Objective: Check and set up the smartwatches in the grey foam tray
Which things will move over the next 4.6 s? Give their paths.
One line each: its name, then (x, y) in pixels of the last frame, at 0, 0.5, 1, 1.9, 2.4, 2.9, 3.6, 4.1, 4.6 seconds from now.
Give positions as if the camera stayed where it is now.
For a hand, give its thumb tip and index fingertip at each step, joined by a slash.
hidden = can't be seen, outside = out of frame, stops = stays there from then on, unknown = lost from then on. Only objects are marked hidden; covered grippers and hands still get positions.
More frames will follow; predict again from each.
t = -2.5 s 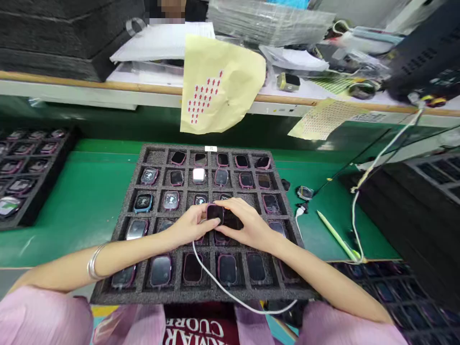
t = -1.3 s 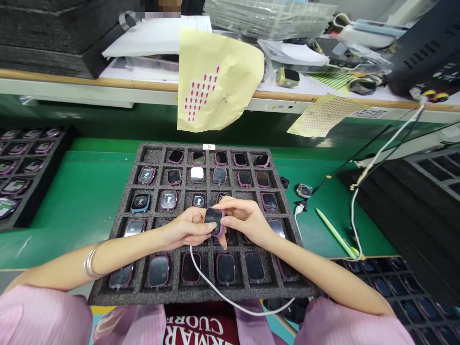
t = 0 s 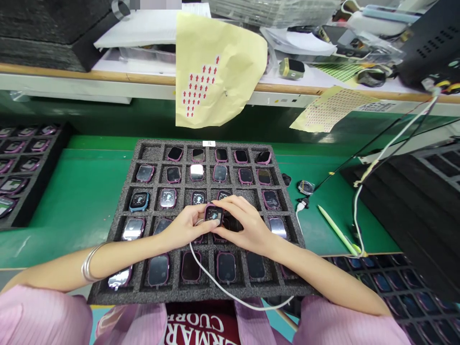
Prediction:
purple smartwatch: (214, 216) (214, 220) (214, 217) (218, 212) (214, 212) (214, 218) (215, 226) (215, 223) (215, 217)
left hand: (221, 222)/(223, 215) (222, 228)/(222, 228) (221, 224)/(223, 222) (216, 206)/(213, 223) (221, 219)/(220, 212) (220, 225)/(220, 218) (219, 233)/(225, 231) (219, 230)/(222, 231) (220, 225)/(222, 215)
right hand: (213, 226)/(211, 204) (221, 233)/(211, 210) (221, 233)/(212, 207) (214, 225)/(215, 200) (215, 220)/(212, 202) (215, 224)/(212, 205) (228, 220)/(213, 212) (223, 227)/(212, 211) (214, 231)/(209, 202)

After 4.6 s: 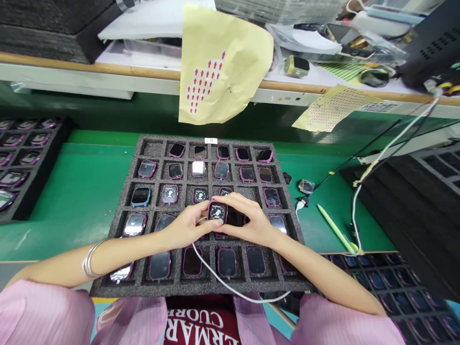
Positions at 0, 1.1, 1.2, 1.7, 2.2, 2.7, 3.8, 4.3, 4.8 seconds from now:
left hand: (223, 221)/(225, 212) (220, 217)/(220, 211) (220, 218)/(221, 211) (221, 219)/(223, 211) (220, 228)/(224, 226) (222, 222)/(225, 213) (218, 206)/(217, 223) (217, 213)/(218, 222) (217, 213)/(214, 222)
right hand: (216, 227)/(212, 199) (216, 217)/(212, 198) (216, 219)/(213, 199) (217, 220)/(214, 197) (227, 221)/(218, 208) (219, 225)/(215, 198) stops

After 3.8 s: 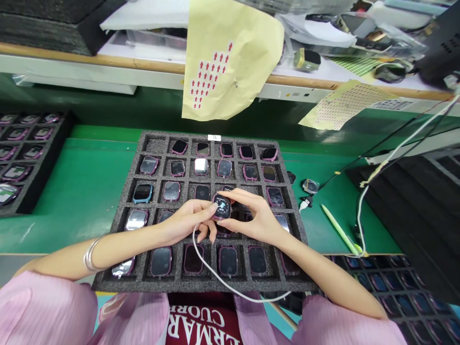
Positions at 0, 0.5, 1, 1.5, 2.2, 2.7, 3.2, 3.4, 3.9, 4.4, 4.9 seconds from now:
black charging dock with white cable: (216, 212) (214, 214) (214, 214) (221, 210) (241, 210) (231, 213) (227, 215) (227, 218) (229, 218) (237, 218) (234, 223)
purple smartwatch: (222, 206) (221, 209) (220, 210) (245, 205) (255, 197) stops
purple smartwatch: (276, 196) (276, 196) (276, 196) (277, 197) (279, 198) (241, 212) (233, 212) (232, 214) (235, 215) (282, 201) (278, 199)
purple smartwatch: (282, 222) (282, 222) (282, 222) (282, 222) (282, 222) (282, 222) (282, 222) (282, 222) (282, 222) (282, 222) (281, 232)
left hand: (221, 205)/(219, 222) (220, 212)/(220, 220) (219, 212)/(216, 221) (225, 215)/(220, 222) (248, 234)/(248, 221) (248, 242)/(250, 220) (245, 220)/(242, 216) (245, 220)/(243, 214) (244, 224)/(242, 215) (253, 237)/(243, 222) (248, 245)/(239, 227)
right hand: (220, 221)/(217, 195) (220, 222)/(216, 196) (220, 222)/(216, 196) (243, 217)/(242, 191) (276, 206)/(271, 190) (244, 222)/(241, 204) (231, 221)/(232, 206) (230, 223)/(231, 207) (233, 227)/(233, 208) (279, 211)/(281, 191) (280, 247)/(277, 223)

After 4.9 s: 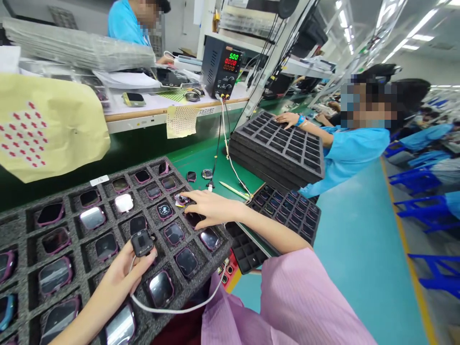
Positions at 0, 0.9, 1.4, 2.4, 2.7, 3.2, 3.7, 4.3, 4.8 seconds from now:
black charging dock with white cable: (142, 242) (134, 247) (132, 252) (138, 253) (138, 253) (140, 253) (141, 245) (145, 247) (135, 252)
purple smartwatch: (194, 217) (144, 238) (141, 244) (145, 245) (145, 245) (147, 245) (193, 214) stops
purple smartwatch: (175, 233) (175, 233) (175, 233) (175, 233) (175, 233) (175, 233) (175, 233) (173, 232) (145, 242)
left hand: (157, 251)/(153, 241) (151, 243)/(154, 230) (147, 243)/(151, 237) (149, 245)/(155, 232) (151, 245)/(155, 234) (151, 245)/(156, 234) (156, 248)/(155, 240) (159, 257)/(157, 246) (154, 251)/(155, 237)
right hand: (195, 229)/(186, 213) (146, 246)/(131, 233) (139, 258)/(130, 239) (142, 264)/(131, 239) (143, 266)/(133, 239) (142, 263)/(132, 240) (195, 222)/(186, 208) (177, 243)/(166, 230) (149, 252)/(133, 239)

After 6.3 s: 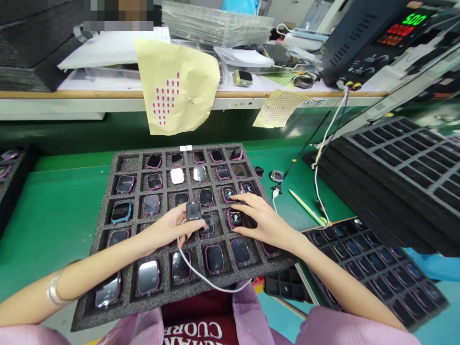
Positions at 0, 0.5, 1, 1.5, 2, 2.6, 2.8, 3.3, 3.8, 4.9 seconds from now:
black charging dock with white cable: (193, 211) (183, 222) (171, 236) (172, 230) (167, 233) (168, 235) (168, 235) (169, 236) (164, 226) (159, 237)
purple smartwatch: (208, 224) (206, 223) (175, 234) (176, 227) (171, 228) (171, 230) (172, 231) (173, 231) (200, 218) hidden
purple smartwatch: (178, 226) (178, 226) (178, 226) (178, 226) (178, 226) (178, 226) (178, 226) (178, 226) (178, 226) (166, 235)
left hand: (206, 223)/(204, 219) (192, 238)/(196, 226) (183, 251)/(190, 236) (184, 234)/(189, 227) (181, 234)/(185, 229) (180, 236)/(184, 229) (180, 236)/(184, 229) (181, 238)/(185, 229) (172, 245)/(177, 231) (174, 251)/(173, 239)
right hand: (237, 227)/(232, 209) (209, 236)/(207, 218) (185, 244)/(176, 222) (183, 237)/(175, 216) (174, 241)/(171, 219) (175, 240)/(169, 220) (175, 241)/(169, 219) (177, 241)/(170, 220) (202, 229)/(195, 210) (160, 252)/(164, 227)

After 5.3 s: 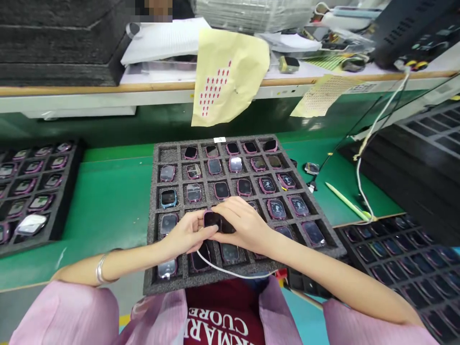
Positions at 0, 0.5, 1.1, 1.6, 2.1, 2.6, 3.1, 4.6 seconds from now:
black charging dock with white cable: (207, 225) (208, 228) (208, 228) (191, 222) (184, 230) (179, 239) (181, 239) (183, 238)
purple smartwatch: (212, 221) (212, 224) (213, 224) (225, 216) hidden hidden hidden hidden
purple smartwatch: hidden hidden hidden hidden (196, 216) (187, 234) stops
left hand: (224, 227)/(221, 223) (223, 228)/(221, 223) (223, 228)/(222, 223) (203, 232)/(201, 225) (195, 243)/(192, 234) (197, 250)/(196, 225) (192, 236)/(195, 226) (194, 237)/(196, 233)
right hand: (209, 233)/(211, 215) (209, 236)/(212, 215) (209, 238)/(212, 215) (224, 225)/(224, 209) (192, 225)/(199, 213) (190, 246)/(182, 228) (185, 242)/(176, 224) (186, 248)/(182, 225)

